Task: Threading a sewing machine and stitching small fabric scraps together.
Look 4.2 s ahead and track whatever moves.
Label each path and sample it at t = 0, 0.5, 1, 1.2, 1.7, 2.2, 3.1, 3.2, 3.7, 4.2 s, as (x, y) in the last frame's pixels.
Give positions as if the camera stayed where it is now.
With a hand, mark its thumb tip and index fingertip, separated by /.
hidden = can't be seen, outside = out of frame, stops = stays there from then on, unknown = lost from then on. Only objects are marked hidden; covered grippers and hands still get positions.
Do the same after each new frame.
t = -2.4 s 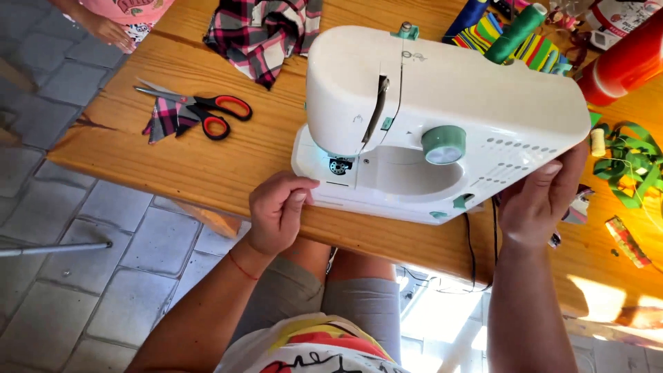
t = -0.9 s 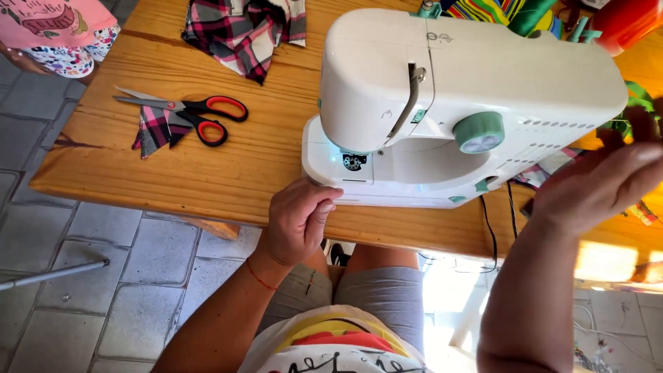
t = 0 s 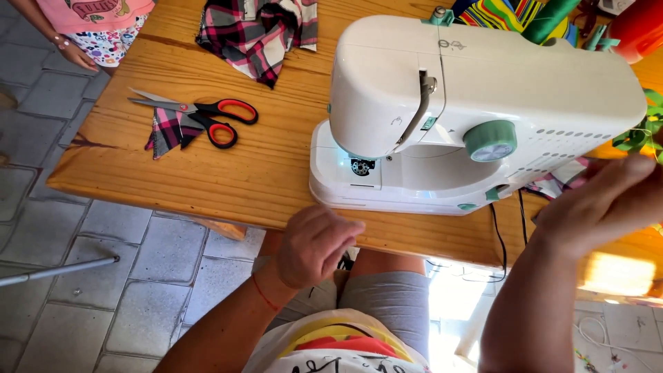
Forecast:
red and black scissors: (197, 114) (197, 114) (197, 114) (197, 114) (186, 111) (221, 176) (462, 292) (457, 284) (435, 276) (454, 280)
left hand: (354, 236)/(360, 229) (325, 230)/(333, 213) (349, 225)/(355, 224) (342, 253)/(340, 257) (147, 158)/(140, 142) (157, 171)/(153, 148) (366, 199)/(368, 197) (369, 216)/(366, 214) (374, 280)/(378, 275) (372, 284)/(377, 281)
right hand: (652, 161)/(616, 149) (375, 253)/(367, 252) (396, 259)/(391, 250) (339, 243)/(320, 241) (231, 132)/(237, 98) (238, 216)/(256, 194) (461, 291)/(438, 278) (453, 284)/(446, 268) (425, 268)/(404, 251) (393, 273)/(394, 268)

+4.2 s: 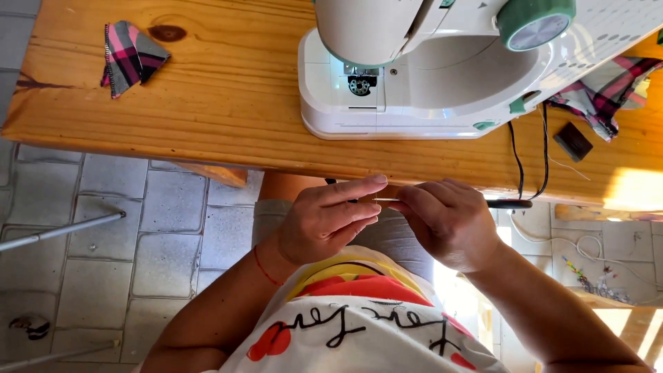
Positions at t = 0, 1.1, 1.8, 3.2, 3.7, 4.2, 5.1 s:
red and black scissors: (466, 203) (479, 218) (638, 136) outside stops
left hand: (376, 215)/(381, 212) (372, 223)/(369, 205) (299, 144)/(300, 139) (324, 148)/(333, 143) (345, 193)/(355, 182) (379, 171)/(404, 151) (371, 128)/(381, 125)
right hand: (398, 202)/(399, 197) (424, 206)/(416, 200) (620, 167)/(631, 151) (455, 164)/(467, 143) (364, 181)/(349, 167) (388, 188)/(391, 175) (384, 134)/(391, 121)

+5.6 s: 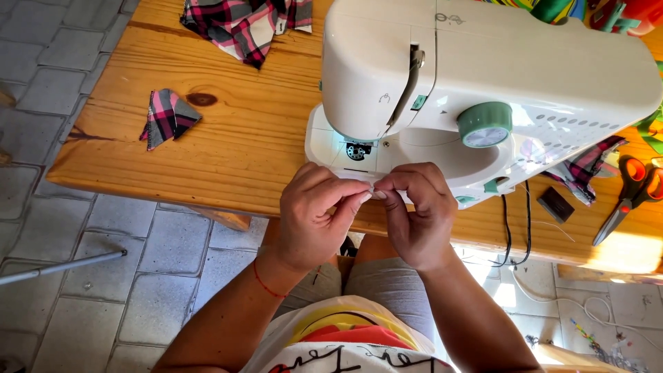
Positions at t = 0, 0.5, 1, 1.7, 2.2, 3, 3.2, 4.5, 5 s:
thin sewing thread: (372, 189) (361, 171) (360, 167) (359, 155) hidden hidden hidden hidden hidden
left hand: (365, 188)/(372, 183) (356, 172)/(361, 167) (353, 169)/(358, 165) (355, 162)/(361, 156) (356, 148)/(359, 143) (354, 146)/(356, 146) stops
right hand: (382, 181)/(381, 188) (370, 197)/(367, 177) (365, 199)/(366, 172) (379, 189)/(366, 160) (395, 181)/(369, 148) (393, 177)/(370, 150) (393, 175)/(371, 149) (393, 170)/(374, 153) (395, 164)/(373, 148)

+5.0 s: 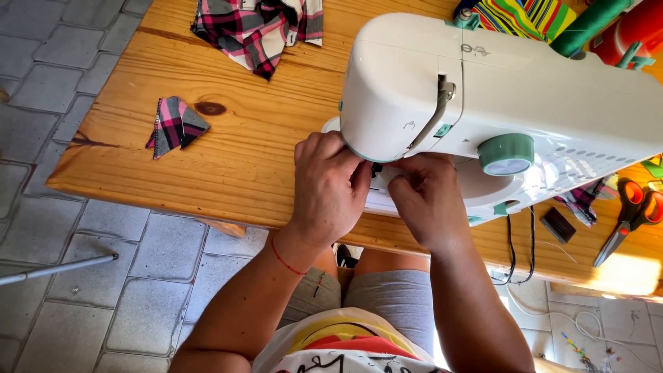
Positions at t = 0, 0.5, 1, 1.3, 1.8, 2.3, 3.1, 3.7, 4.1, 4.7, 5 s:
small plaid fabric scrap: (177, 125) (177, 125) (177, 125) (177, 125) (177, 125) (177, 125) (177, 125) hidden hidden (178, 119) (191, 120)
left hand: (366, 160)/(365, 162) (368, 161)/(367, 164) (368, 161)/(365, 165) (365, 183)/(354, 172) (347, 133)/(349, 124) (364, 142)/(356, 132) (298, 93)/(300, 94) (315, 113)/(314, 114) (333, 109)/(329, 106) (194, 114)/(162, 109) (182, 119)/(180, 119)
right hand: (405, 181)/(384, 164) (403, 185)/(385, 167) (405, 180)/(393, 183) (406, 176)/(400, 192) (405, 173)/(399, 189) (403, 171)/(396, 187) (401, 185)/(417, 190) (479, 217)/(565, 196) (473, 215)/(561, 196) (476, 252)/(512, 228) (455, 250)/(461, 235)

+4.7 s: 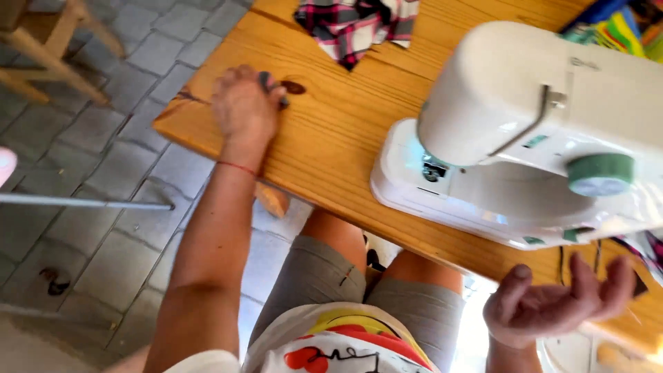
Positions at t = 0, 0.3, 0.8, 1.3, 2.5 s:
small plaid fabric scrap: (266, 87) (274, 91) (391, 179) (395, 200) (384, 213)
left hand: (278, 87)/(253, 78) (267, 89)/(265, 89) (383, 175)/(386, 173) (391, 190)/(390, 157) (369, 213)/(380, 199)
right hand: (527, 267)/(575, 251) (503, 262)/(513, 249) (400, 215)/(416, 182) (405, 201)/(414, 183) (403, 205)/(415, 205)

